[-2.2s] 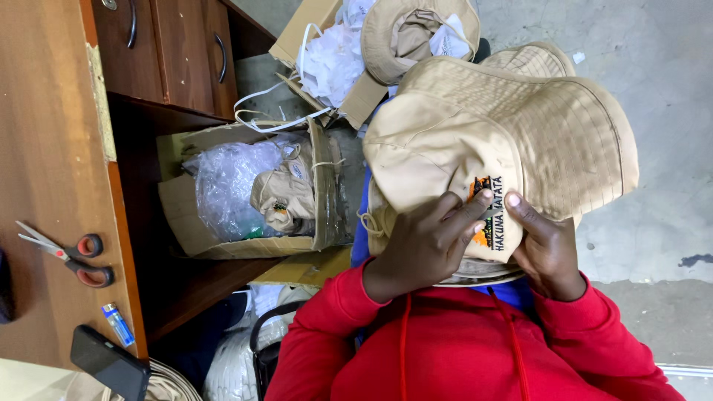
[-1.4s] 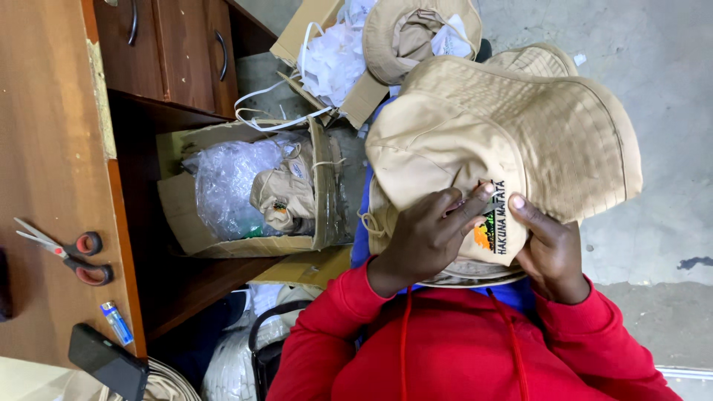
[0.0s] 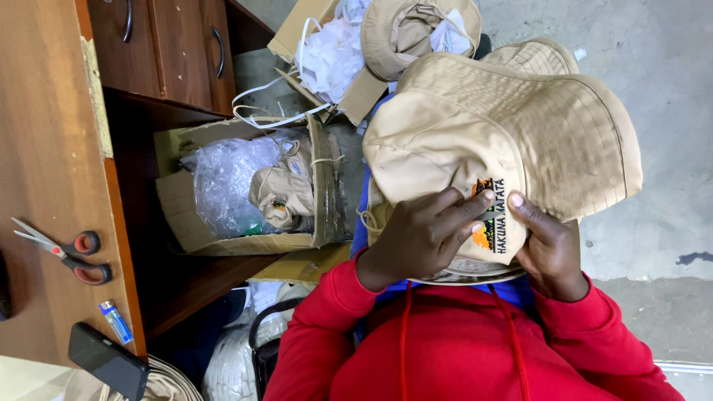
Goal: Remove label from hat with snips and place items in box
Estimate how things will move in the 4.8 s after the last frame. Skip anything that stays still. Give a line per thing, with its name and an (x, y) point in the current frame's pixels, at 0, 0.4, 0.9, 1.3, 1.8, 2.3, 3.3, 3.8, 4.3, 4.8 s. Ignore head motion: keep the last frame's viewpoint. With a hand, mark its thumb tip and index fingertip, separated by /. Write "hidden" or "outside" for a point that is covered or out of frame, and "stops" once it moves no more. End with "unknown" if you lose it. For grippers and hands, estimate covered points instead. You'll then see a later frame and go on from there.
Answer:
small pink thread snips: (481, 216) (481, 215) (482, 215) (482, 210) (482, 208) (471, 196) (463, 226) stops
left hand: (477, 224)/(493, 199) (479, 225)/(497, 196) (482, 226)/(498, 196) (472, 215)/(495, 199) (476, 215)/(495, 197) (469, 203)/(477, 174) (453, 234)/(472, 209) (447, 226)/(472, 211) (456, 231)/(473, 213) (455, 231)/(474, 207)
right hand: (509, 198)/(516, 155) (509, 199)/(512, 154) (508, 199)/(508, 156) (509, 200)/(509, 158) (512, 204)/(514, 162) (507, 219)/(493, 176) (503, 202)/(505, 169) (501, 218)/(503, 197) stops

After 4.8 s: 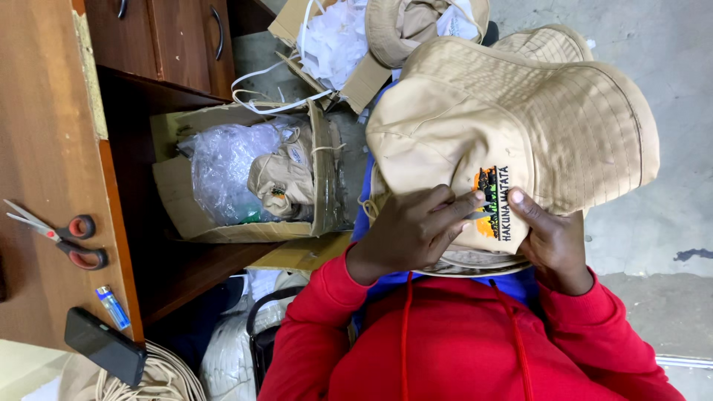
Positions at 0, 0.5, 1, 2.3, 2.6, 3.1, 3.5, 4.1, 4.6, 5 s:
small pink thread snips: (471, 214) (470, 213) (472, 214) (472, 210) (473, 209) (477, 226) (495, 222) (468, 211) stops
left hand: (462, 220)/(483, 196) (461, 221)/(482, 195) (465, 222)/(484, 198) (464, 217)/(477, 199) (466, 217)/(481, 199) (474, 218)/(487, 208) (491, 211)/(489, 203) (466, 222)/(474, 198) stops
right hand: (514, 208)/(513, 191) (512, 207)/(507, 188) (513, 207)/(508, 188) (511, 212)/(509, 192) (509, 212)/(508, 192) (507, 197)/(510, 170) (507, 195)/(510, 168) (514, 193)/(509, 169) (512, 191)/(508, 160) (517, 189)/(499, 177)

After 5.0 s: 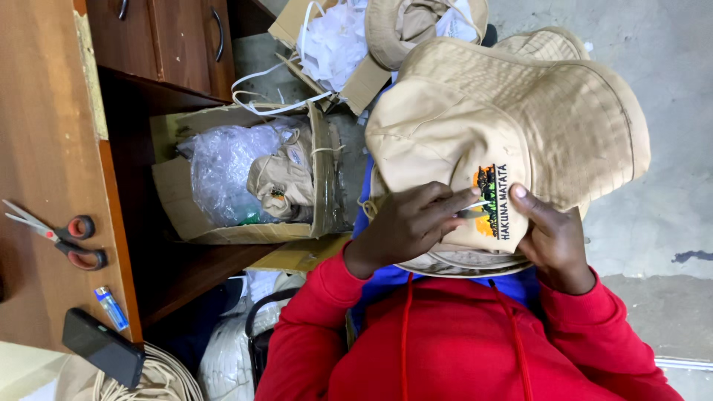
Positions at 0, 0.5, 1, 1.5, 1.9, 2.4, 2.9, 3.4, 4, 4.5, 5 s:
beige bucket hat with Hakuna Matata embroidery: (505, 134) (501, 133) (501, 133) (501, 133) (501, 132) (514, 139) stops
small pink thread snips: (468, 211) (466, 214) (466, 213) (467, 210) (468, 209) (474, 223) (480, 224) (478, 225) (480, 224) (478, 220) (474, 225)
left hand: (463, 221)/(476, 192) (461, 223)/(473, 202) (459, 222)/(475, 201) (456, 217)/(474, 200) (459, 216)/(474, 204) (474, 240)/(479, 207) (487, 237)/(484, 207) (488, 236)/(484, 207) (487, 237)/(484, 208) (482, 233)/(480, 203) (481, 238)/(480, 208)
right hand: (515, 190)/(497, 178) (509, 207)/(511, 182) (513, 187)/(494, 176) (510, 191)/(488, 179) (509, 190)/(498, 161) (518, 184)/(517, 155) (524, 191)/(566, 156) (517, 196)/(551, 161) (512, 199)/(521, 168) (507, 204)/(499, 176) (508, 206)/(485, 185)

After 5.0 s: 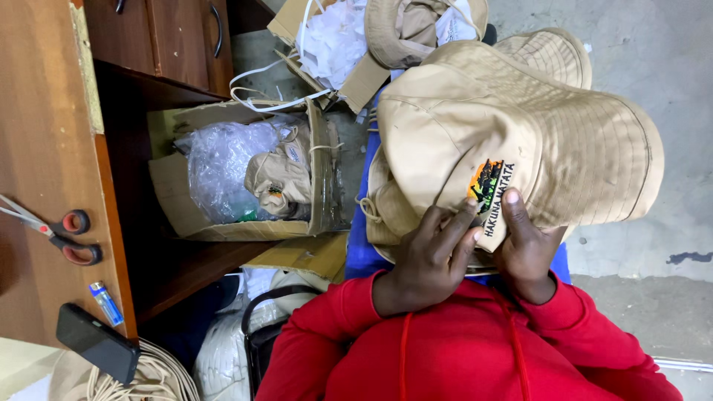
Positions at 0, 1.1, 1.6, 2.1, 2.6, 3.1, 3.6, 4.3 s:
small pink thread snips: (474, 221) (489, 233) (480, 217) (480, 222) (481, 220) (484, 222) (484, 220) (477, 216)
left hand: (480, 234)/(480, 204) (490, 241)/(514, 216) (476, 230)/(494, 197) (479, 236)/(483, 210) (479, 231)/(489, 206) (480, 233)/(489, 212) (484, 234)/(491, 209) (477, 227)/(483, 212)
right hand: (507, 202)/(485, 182) (527, 205)/(502, 202) (528, 200)/(492, 188) (526, 200)/(518, 174) (513, 192)/(520, 164) (512, 189)/(519, 164) (512, 178)/(519, 152) (512, 187)/(522, 159)

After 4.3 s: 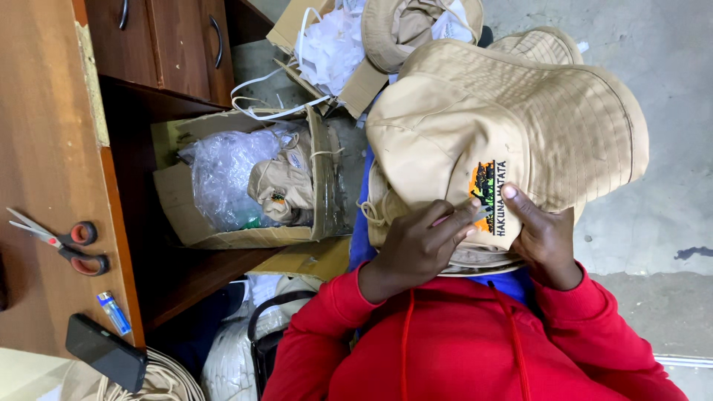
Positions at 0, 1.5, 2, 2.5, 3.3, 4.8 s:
beige bucket hat with Hakuna Matata embroidery: (505, 135) (499, 139) (523, 139) (507, 135) (507, 134) (500, 133)
small pink thread snips: (475, 217) (455, 208) (468, 214) (451, 211) (454, 207) (459, 210)
left hand: (475, 228)/(480, 214) (453, 219)/(454, 195) (465, 229)/(466, 199) (447, 224)/(455, 195) (451, 224)/(460, 194) (460, 221)/(465, 195)
right hand: (508, 187)/(518, 159) (480, 228)/(475, 175) (484, 195)/(516, 164) (467, 206)/(480, 152) (474, 205)/(487, 155) (501, 200)/(499, 153)

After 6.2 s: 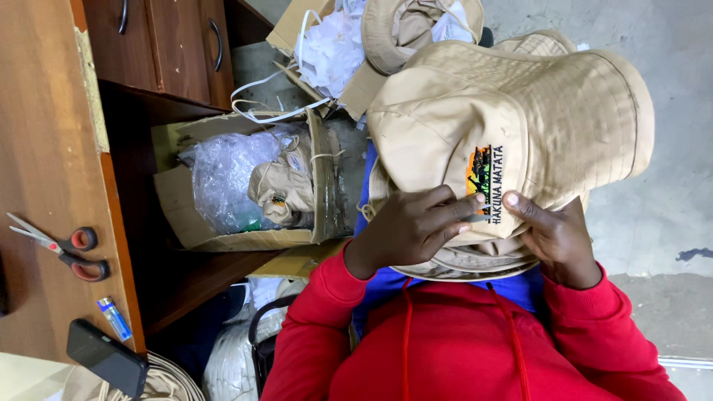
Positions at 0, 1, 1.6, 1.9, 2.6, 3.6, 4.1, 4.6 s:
small pink thread snips: (474, 215) (475, 210) (472, 213) (458, 216) (467, 165) (479, 181) (478, 186) (478, 189)
left hand: (464, 224)/(483, 202) (458, 212)/(481, 199) (463, 218)/(482, 200) (474, 246)/(476, 192) (486, 188)/(477, 131) (463, 187)/(486, 160) (465, 196)/(481, 172) (472, 200)/(482, 169)
right hand: (508, 197)/(515, 144) (505, 193)/(510, 151) (505, 199)/(499, 156) (506, 223)/(504, 203) (500, 204)/(487, 180) (504, 208)/(486, 154) (503, 209)/(479, 178) (504, 209)/(490, 160)

